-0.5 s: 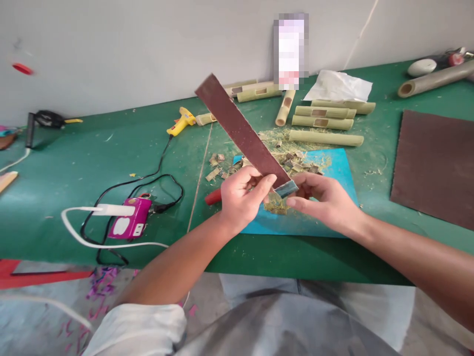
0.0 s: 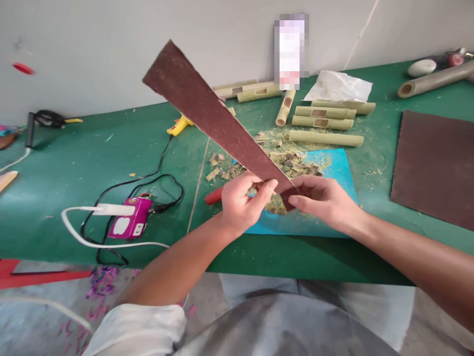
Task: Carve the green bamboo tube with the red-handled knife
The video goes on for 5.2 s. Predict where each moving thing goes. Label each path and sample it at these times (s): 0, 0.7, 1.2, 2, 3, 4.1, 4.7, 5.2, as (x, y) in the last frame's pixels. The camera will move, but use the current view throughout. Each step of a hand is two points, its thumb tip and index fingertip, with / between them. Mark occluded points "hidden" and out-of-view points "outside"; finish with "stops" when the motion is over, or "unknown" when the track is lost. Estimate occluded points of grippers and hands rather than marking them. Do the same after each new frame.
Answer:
long sandpaper strip: (226, 129) (250, 153) (225, 141) (195, 148) stops
small sandpaper piece: hidden hidden (293, 201) (294, 185) (280, 180) (291, 188) (291, 187) (292, 190)
left hand: (275, 182)/(269, 191) (280, 175)/(266, 198) (247, 154)/(236, 172) (295, 194)/(293, 188) (282, 189)/(279, 182) (288, 190)/(285, 201) (288, 191)/(291, 187) (289, 191)/(291, 198)
right hand: (286, 199)/(281, 197) (286, 198)/(296, 211) (289, 205)/(298, 216) (290, 191)/(288, 193) (295, 191)/(293, 176) (295, 191)/(293, 196) stops

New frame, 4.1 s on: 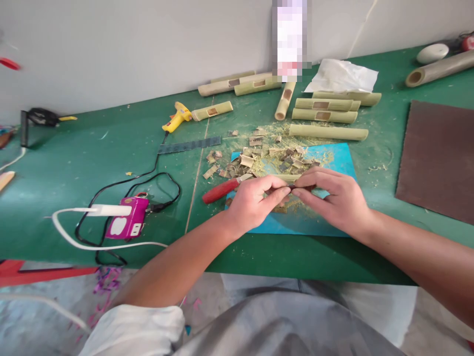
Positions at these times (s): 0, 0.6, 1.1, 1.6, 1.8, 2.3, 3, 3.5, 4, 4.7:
small sandpaper piece: (291, 186) (291, 185) (293, 189) (291, 191) (291, 191) (289, 192) (292, 186) (293, 185) (269, 171) (270, 173)
left hand: (289, 188)/(285, 200) (288, 190)/(291, 185) (289, 189)/(292, 197) (289, 191)/(292, 199) (289, 191)/(290, 200) (296, 198)/(291, 199) (288, 189)/(292, 187) (289, 186)/(296, 184) (271, 171)/(280, 168) (273, 174)/(281, 170)
right hand: (296, 190)/(294, 195) (296, 189)/(295, 192) (294, 192)/(294, 195) (295, 190)/(299, 197) (293, 191)/(299, 198) (292, 192)/(300, 200) (296, 189)/(297, 192) (294, 189)/(301, 187) (304, 185)/(311, 175) (312, 186)/(317, 183)

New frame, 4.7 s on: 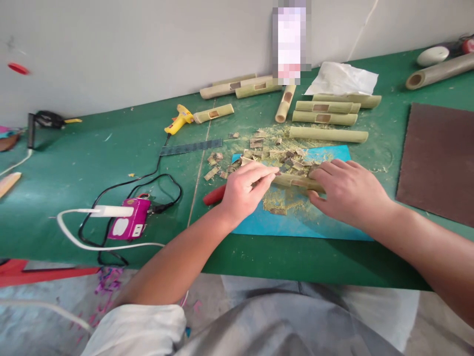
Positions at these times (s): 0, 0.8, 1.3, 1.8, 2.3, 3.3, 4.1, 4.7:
small sandpaper piece: (270, 175) (282, 179) (284, 181) (284, 182) (280, 180) (272, 171) (280, 180) (283, 180)
green notched bamboo tube: (304, 183) (298, 193) (300, 194) (298, 194) (299, 195) (296, 190) (297, 194) (299, 194)
right hand: (312, 188)/(317, 184) (296, 201)/(304, 197) stops

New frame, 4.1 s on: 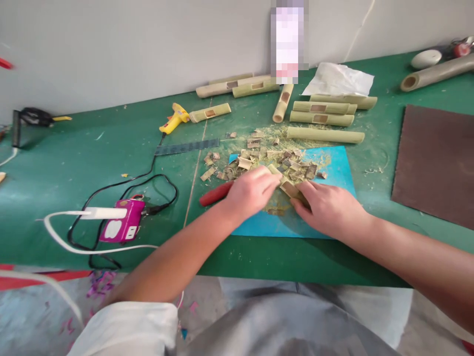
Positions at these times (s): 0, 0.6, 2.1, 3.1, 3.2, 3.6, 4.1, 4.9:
small sandpaper piece: (278, 180) (281, 180) (271, 167) (280, 177) (279, 177) (283, 181) (283, 181) (275, 172)

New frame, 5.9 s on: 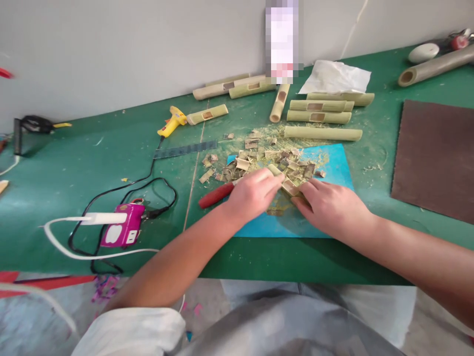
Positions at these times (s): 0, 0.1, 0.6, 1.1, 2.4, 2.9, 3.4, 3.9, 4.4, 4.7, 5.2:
small sandpaper piece: (282, 180) (276, 175) (275, 173) (270, 170) (264, 176) (282, 181) (284, 182) (284, 182) (279, 175) (273, 167) (274, 172)
left hand: (277, 179)/(280, 175) (275, 178)/(279, 175) (277, 179)/(279, 177) (274, 176)/(277, 173) (273, 176)/(275, 167) (279, 181)/(284, 176) (280, 180)/(283, 175) (280, 181)/(284, 177) (279, 180)/(282, 175) stops

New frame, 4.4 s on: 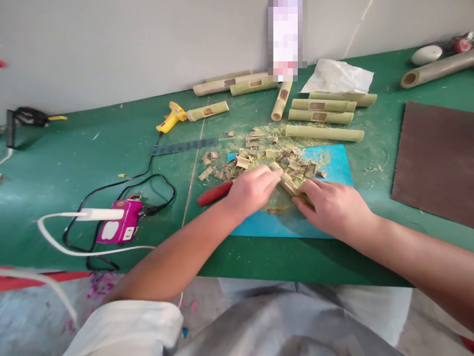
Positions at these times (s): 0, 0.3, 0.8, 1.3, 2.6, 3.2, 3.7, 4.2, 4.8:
small sandpaper piece: (280, 175) (274, 167) (276, 171) (275, 170) (280, 178) (271, 176) (266, 183) (273, 178) (267, 179)
left hand: (280, 180)/(283, 175) (277, 176)/(280, 173) (279, 177)/(282, 172) (278, 176)/(280, 171) (278, 178)/(282, 172) (272, 177)/(277, 169) (272, 181)/(275, 183) (273, 181)/(278, 174) (272, 180)/(273, 179)

